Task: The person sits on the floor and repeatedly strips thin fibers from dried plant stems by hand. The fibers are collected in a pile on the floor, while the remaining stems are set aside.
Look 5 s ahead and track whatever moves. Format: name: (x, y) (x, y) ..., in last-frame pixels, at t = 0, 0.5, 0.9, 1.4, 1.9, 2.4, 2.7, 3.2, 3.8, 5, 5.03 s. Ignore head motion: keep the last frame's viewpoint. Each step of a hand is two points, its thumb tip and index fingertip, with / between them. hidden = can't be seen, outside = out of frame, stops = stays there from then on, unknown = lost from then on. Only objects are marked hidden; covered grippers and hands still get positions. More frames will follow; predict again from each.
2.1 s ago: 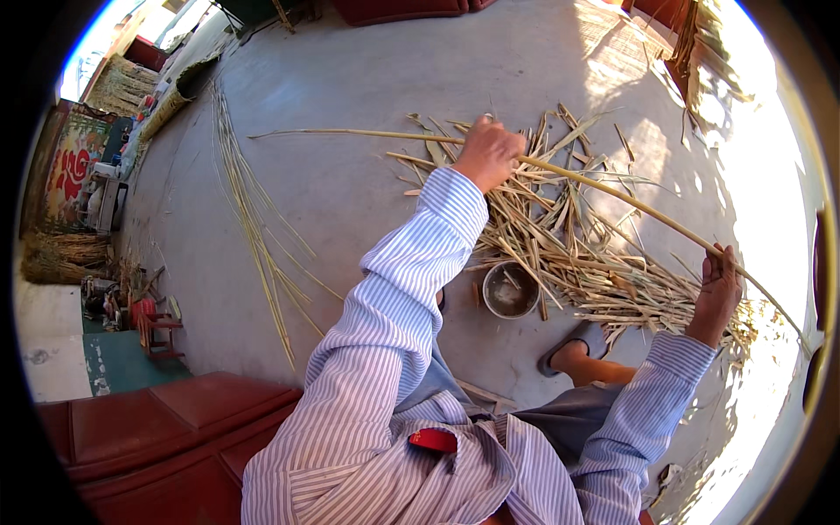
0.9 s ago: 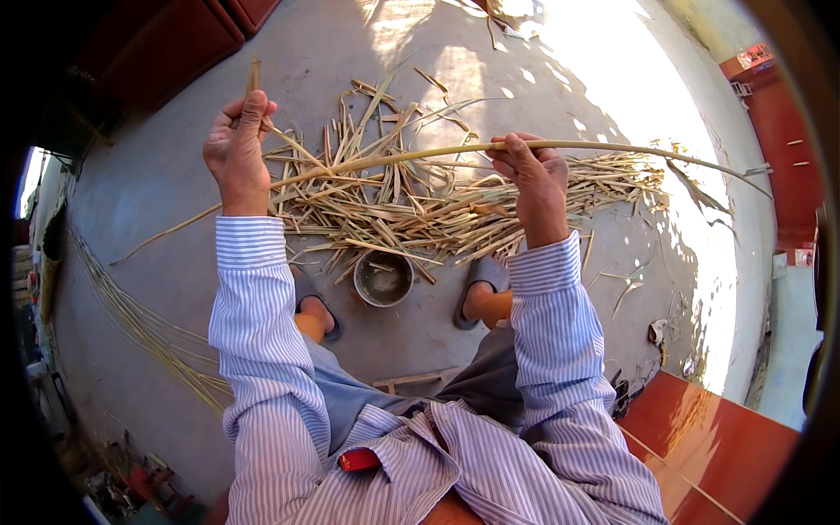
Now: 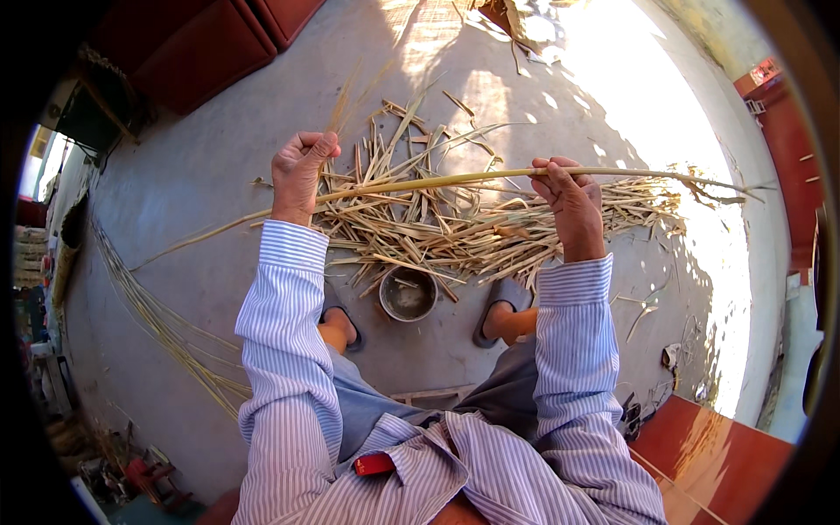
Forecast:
long yellow-green reed stem: (440, 181) (447, 167) (459, 166) (466, 161) (454, 169) (440, 179) (420, 182) (416, 175) (429, 173) stops
left hand: (338, 137)/(333, 141) (394, 190)/(385, 178) (406, 165)/(388, 150) (400, 179)/(390, 169) (436, 186)/(425, 172) (412, 147)/(404, 142) (322, 129)/(312, 127) (406, 190)/(399, 176) (345, 138)/(336, 147) (346, 147)/(333, 137) (356, 153)/(339, 141)
right hand: (556, 162)/(548, 159) (559, 144)/(553, 151) (536, 143)/(529, 154) (547, 146)/(542, 149) (530, 158)/(523, 155) (500, 162)/(491, 164) (520, 164)/(514, 167) (523, 156)/(516, 160) (539, 159)/(530, 164) (571, 160)/(565, 160) (571, 159)/(565, 160)

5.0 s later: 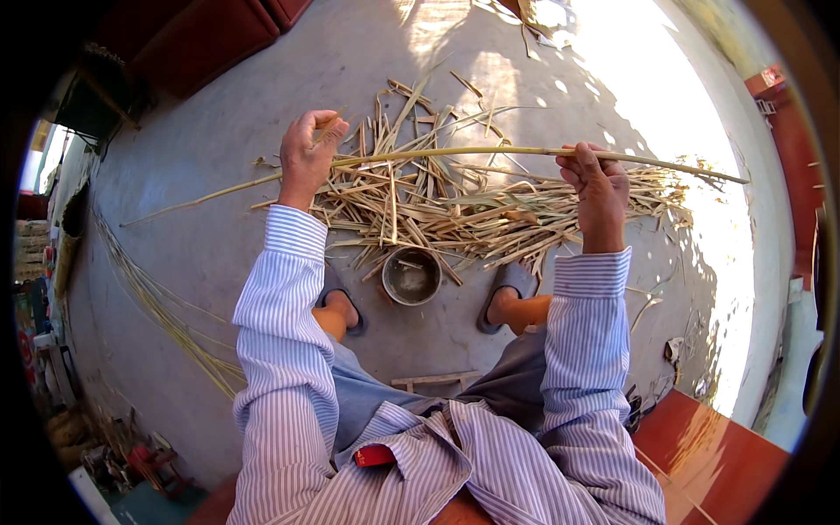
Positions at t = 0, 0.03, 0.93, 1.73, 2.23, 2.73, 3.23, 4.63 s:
long yellow-green reed stem: (433, 152) (433, 152) (443, 149) (292, 173) (355, 162) (388, 162) (387, 155) (390, 182)
left hand: (349, 125)/(335, 114) (359, 130)/(342, 118) (395, 143)/(377, 127) (428, 155)/(411, 150) (451, 155)/(441, 150) (336, 117)/(312, 106) (409, 159)/(406, 152) (391, 141)/(372, 133)
right hand: (586, 144)/(579, 144) (586, 143)/(579, 144) (561, 136)/(551, 139) (560, 138)/(548, 135) (526, 140)/(512, 136) (543, 141)/(535, 139) (553, 135)/(543, 134) (580, 145)/(570, 133)

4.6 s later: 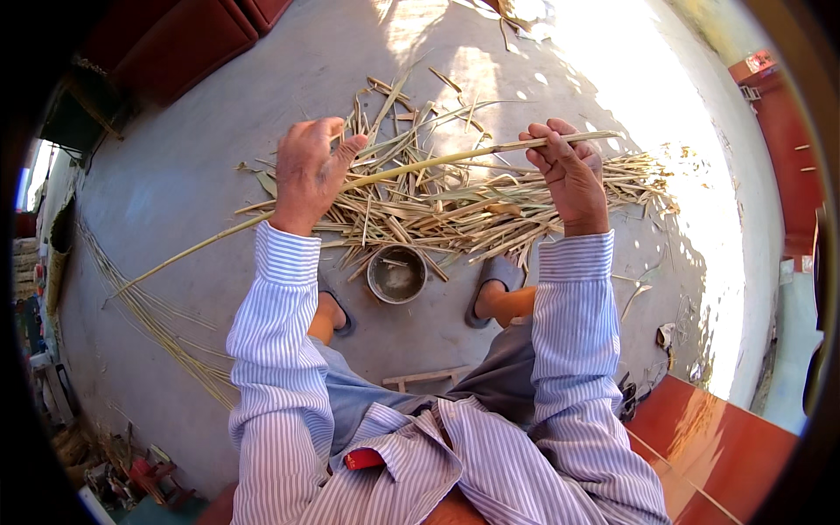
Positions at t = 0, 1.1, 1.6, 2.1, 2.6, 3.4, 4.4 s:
long yellow-green reed stem: (367, 180) (411, 144) (398, 156) (355, 171) (227, 191) (132, 292) hidden
left hand: (365, 139)/(347, 132) (403, 149)/(388, 152) (373, 156)/(356, 170) (353, 177)/(336, 182) (348, 182)/(327, 174) (213, 320)/(216, 324) (371, 261)/(367, 255)
right hand: (558, 133)/(547, 122) (557, 117)/(543, 119) (597, 132)/(586, 127) (583, 147)/(581, 139) (553, 169)/(548, 178) (359, 284)/(358, 264) (454, 261)/(463, 258)

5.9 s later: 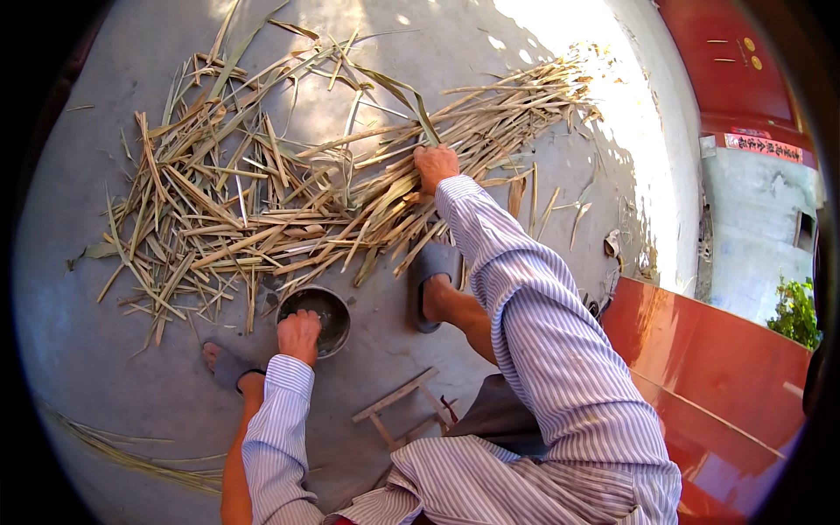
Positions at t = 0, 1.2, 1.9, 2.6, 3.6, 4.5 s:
long tan reed stem with dry sheath: hidden (460, 147) (544, 173) (365, 263) (429, 213) (361, 222)
left hand: (307, 332)/(309, 322) (317, 297)/(309, 285) (200, 434)/(182, 444) (164, 503)/(139, 504) (300, 307)/(241, 291) (246, 330)/(206, 303)
right hand: (426, 170)/(424, 157) (441, 160)/(436, 154) (525, 126)/(551, 100) (568, 91)/(548, 94) (396, 213)/(371, 188) (529, 110)/(476, 131)

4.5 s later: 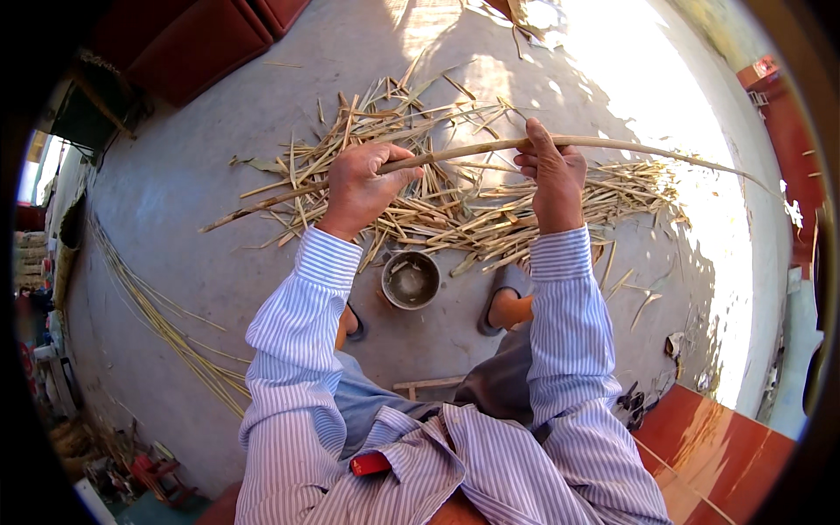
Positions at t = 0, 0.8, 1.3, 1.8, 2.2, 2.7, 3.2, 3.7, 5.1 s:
long tan reed stem with dry sheath: (479, 147) (507, 139) (540, 135) (505, 141) (493, 141) (486, 147) (476, 140) (470, 140) (484, 149)
left hand: (419, 173)/(409, 156) (380, 189)/(370, 175) (400, 163)/(388, 157) (382, 193)/(371, 181) (384, 165)/(376, 162) (396, 183)/(376, 169) (409, 166)/(392, 150) (376, 175)/(363, 161) (362, 147)/(343, 130)
right hand: (534, 120)/(526, 135) (542, 121)/(537, 122) (505, 135)/(505, 132) (553, 122)/(543, 123) (524, 124)/(511, 124) (537, 124)/(527, 125) (496, 125)/(485, 133) (533, 118)/(520, 126) (550, 131)/(539, 134)

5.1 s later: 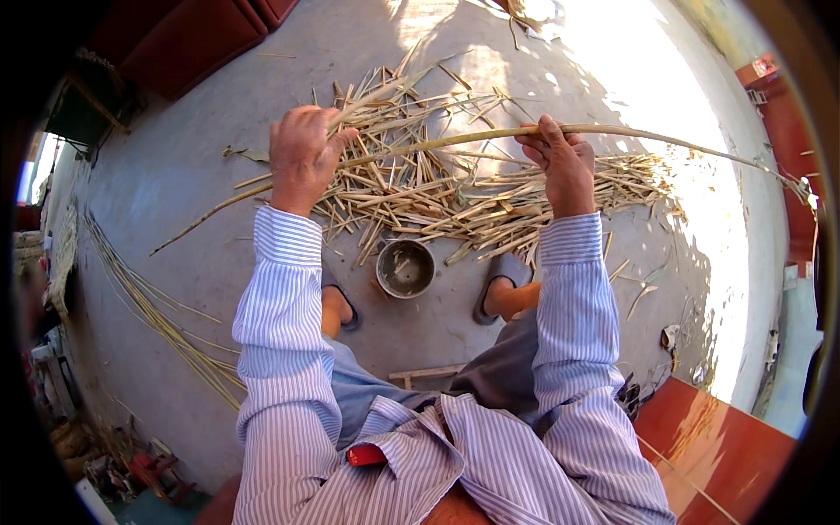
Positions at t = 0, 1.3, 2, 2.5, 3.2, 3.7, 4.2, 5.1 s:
long tan reed stem with dry sheath: (479, 135) (505, 137) (486, 139) (492, 141) (492, 125) (379, 158) (354, 178) (486, 117)
left hand: (357, 133)/(337, 117) (373, 114)/(370, 118) (392, 169)/(388, 160) (364, 134)/(348, 127) (413, 140)/(393, 127) (390, 166)/(370, 161) (365, 185)/(355, 173) (374, 142)/(364, 138)
right hand: (546, 117)/(535, 121) (535, 121)/(525, 119) (553, 122)/(543, 113) (563, 119)/(553, 118) (507, 113)/(498, 119) (567, 116)/(555, 116) (565, 106)/(553, 108) (519, 122)/(513, 103)

